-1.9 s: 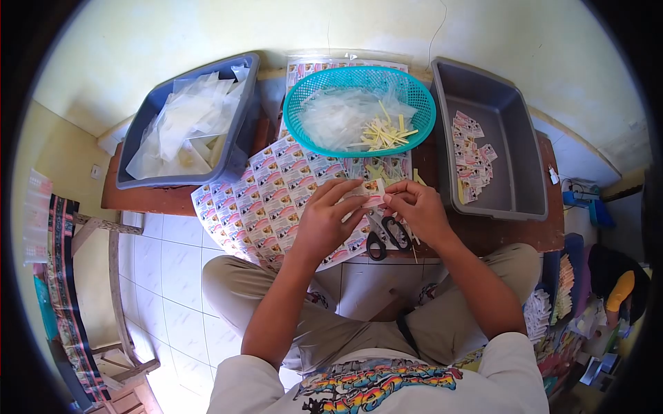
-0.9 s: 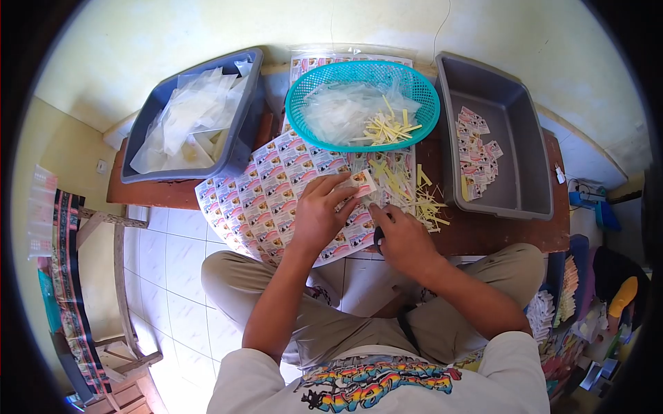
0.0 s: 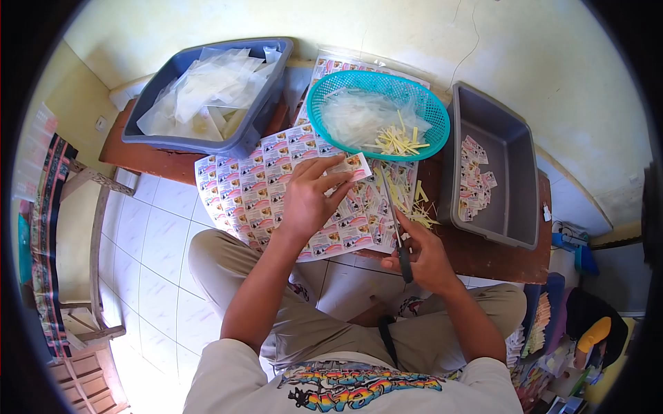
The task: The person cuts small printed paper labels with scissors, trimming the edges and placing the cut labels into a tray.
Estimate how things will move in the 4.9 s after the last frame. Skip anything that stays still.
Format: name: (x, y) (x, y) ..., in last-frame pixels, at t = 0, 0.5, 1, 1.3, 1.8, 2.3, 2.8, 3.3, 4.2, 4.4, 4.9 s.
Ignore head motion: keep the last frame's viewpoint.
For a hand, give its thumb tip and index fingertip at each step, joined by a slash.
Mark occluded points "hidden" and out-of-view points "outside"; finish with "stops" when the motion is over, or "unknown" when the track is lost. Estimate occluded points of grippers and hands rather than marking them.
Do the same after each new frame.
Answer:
small stack of printed paper labels: (352, 169) (363, 184) (368, 189) (369, 190) (368, 189) (367, 189) (366, 189) (364, 190) (373, 200) (378, 209) (390, 214)
left hand: (349, 183)/(347, 175) (358, 199)/(362, 187) (364, 205)/(369, 194) (364, 205)/(368, 194) unknown
right hand: (380, 266)/(395, 208) (379, 264)/(389, 210) (379, 261)/(389, 209) (378, 261)/(389, 209) (380, 258)/(388, 209) (377, 260)/(388, 209) (377, 260)/(387, 211) (377, 258)/(392, 208) (394, 246)/(396, 207) (394, 244)/(398, 207) (412, 207)/(405, 194)

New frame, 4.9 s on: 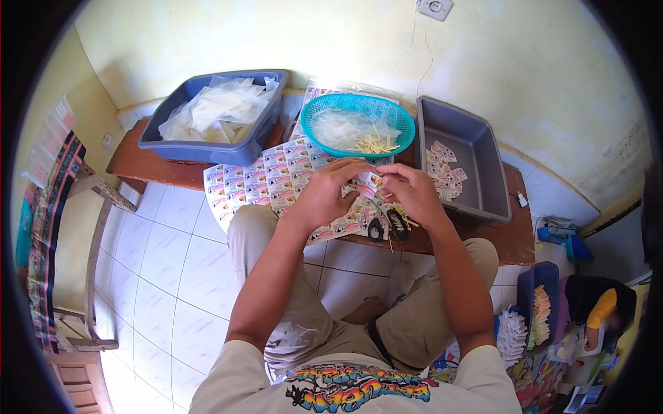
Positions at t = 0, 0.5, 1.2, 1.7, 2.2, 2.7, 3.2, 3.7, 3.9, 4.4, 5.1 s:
black-handled scissors: (381, 214) (381, 214) (381, 214) (381, 214) (381, 214) (377, 209) (380, 202) (379, 198) stops
small stack of printed paper labels: (368, 183) (369, 167) (366, 170) (366, 173) (362, 175) (359, 174) (356, 173) (347, 165) (347, 162) (351, 165) (354, 164)
left hand: (359, 194)/(373, 167) (363, 188)/(368, 162) (359, 181)/(364, 165) (364, 184)/(366, 175) (360, 184)/(361, 174) (356, 183)/(356, 173) (354, 182)/(355, 172) (348, 174)/(346, 164) (348, 172)/(344, 163) (353, 175)/(348, 164) (356, 176)/(353, 166)
right hand: (385, 179)/(379, 172) (380, 174)/(378, 171) (374, 179)/(376, 170) (375, 184)/(377, 174) (377, 202)/(381, 186) (382, 229)/(382, 200) (385, 226)/(383, 198) (373, 228)/(381, 187) (371, 226)/(377, 187) (371, 222)/(375, 185) (369, 221)/(374, 184)

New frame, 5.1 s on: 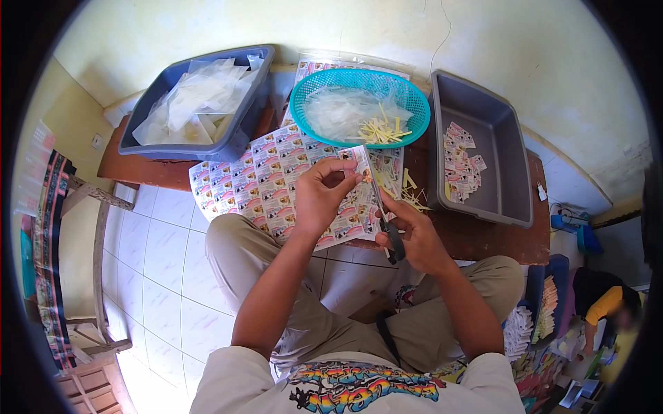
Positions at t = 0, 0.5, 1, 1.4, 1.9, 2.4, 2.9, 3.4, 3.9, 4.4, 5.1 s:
small stack of printed paper labels: (355, 164) (356, 163) (356, 163) (355, 163) (354, 164) (354, 163) (352, 163) (353, 164) (355, 168) (357, 169) (378, 191)
left hand: (358, 179)/(354, 165) (358, 179)/(354, 165) (356, 177)/(353, 164) (357, 178)/(353, 163) (356, 177)/(352, 163) (356, 177)/(352, 163) (355, 176)/(351, 163) (354, 173)/(351, 160) (351, 173)/(351, 163) (351, 174)/(352, 165) (367, 195)/(374, 186)
right hand: (373, 240)/(380, 189) (372, 241)/(380, 189) (372, 241)/(379, 189) (371, 241)/(379, 189) (370, 242)/(379, 190) (369, 243)/(378, 191) (376, 234)/(384, 187) (388, 237)/(381, 200) (395, 230)/(382, 200) (394, 226)/(382, 198) (387, 192)/(386, 179)

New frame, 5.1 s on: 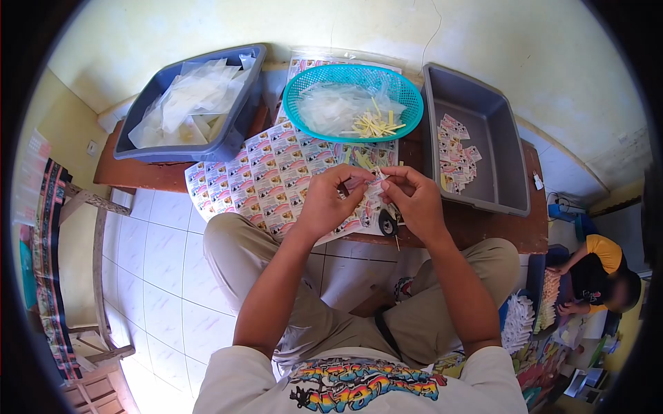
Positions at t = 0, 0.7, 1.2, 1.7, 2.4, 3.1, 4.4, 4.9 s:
black-handled scissors: (385, 210) (385, 210) (385, 210) (386, 209) (386, 205) (383, 201) stops
small stack of printed paper labels: (374, 183) (370, 176) (366, 179) (360, 176) (363, 177) (341, 159) (360, 165) (360, 165)
left hand: (363, 188)/(370, 179) (368, 191)/(368, 168) (367, 197)/(368, 174) (363, 192)/(361, 171) (365, 191)/(363, 171) (344, 175)/(340, 157) (363, 182)/(362, 165) (362, 181)/(363, 165)
right hand: (383, 184)/(381, 171) (384, 183)/(387, 166) (383, 187)/(383, 170) (390, 217)/(393, 190) (392, 221)/(386, 189) (382, 243)/(387, 191) (383, 231)/(384, 186) (381, 231)/(385, 186)

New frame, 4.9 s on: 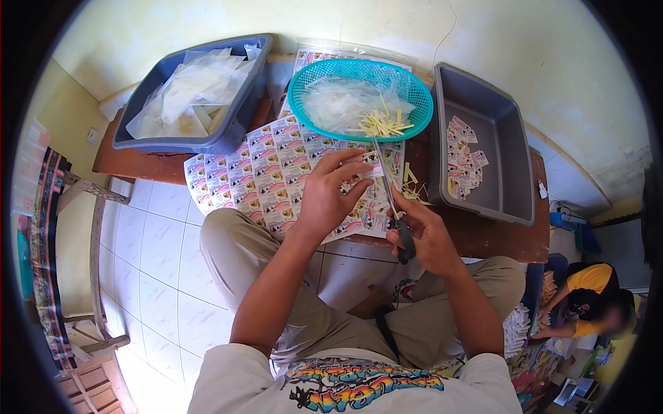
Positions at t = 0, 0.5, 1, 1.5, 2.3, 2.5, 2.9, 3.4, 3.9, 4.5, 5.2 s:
black-handled scissors: (391, 202) (390, 201) (390, 202) (393, 211) (390, 206) (390, 206) (389, 207) (391, 216) (391, 216) (391, 216) (393, 209)
small stack of printed paper labels: (366, 167) (365, 166) (365, 166) (366, 167) (372, 179) (372, 180) (371, 180) (383, 183) (382, 174) (387, 173) (370, 164)
left hand: (368, 183)/(369, 166) (367, 183)/(369, 165) (366, 183)/(367, 168) (367, 184)/(367, 165) (368, 193)/(379, 171) (368, 194)/(377, 171) (368, 194)/(377, 172) (369, 205)/(385, 188) (377, 199)/(381, 169) (379, 192)/(381, 172) (366, 177)/(366, 167)
right hand: (385, 236)/(390, 190) (383, 236)/(389, 188) (383, 235)/(390, 188) (384, 238)/(393, 194) (392, 226)/(388, 194) (392, 227)/(388, 194) (396, 226)/(390, 193) (394, 187)/(390, 176) (394, 185)/(392, 173) (395, 182)/(394, 173) (393, 218)/(400, 191)

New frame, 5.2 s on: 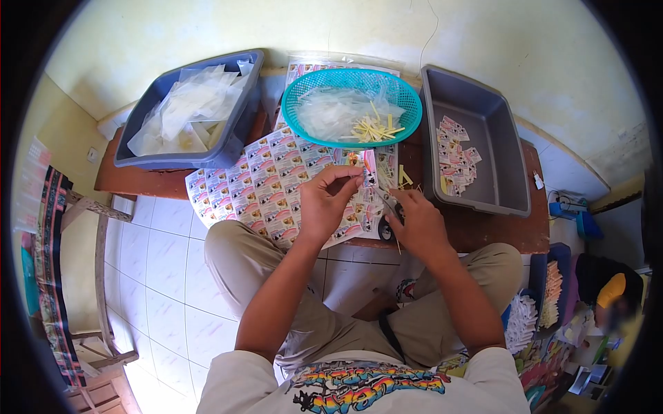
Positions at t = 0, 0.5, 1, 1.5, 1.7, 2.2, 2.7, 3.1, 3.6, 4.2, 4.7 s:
black-handled scissors: (388, 210) (388, 204) (386, 197) (382, 204) stops
small stack of printed paper labels: (364, 168) (365, 164) (351, 158) stops
left hand: (360, 181)/(360, 171) (363, 178)/(362, 167) (352, 172)/(348, 163) (354, 171)/(348, 162) (355, 172)/(349, 164) stops
right hand: (390, 219)/(395, 192) (391, 226)/(390, 191) (381, 238)/(390, 189) (378, 247)/(380, 189) (378, 245)/(381, 187) (376, 243)/(379, 185) stops

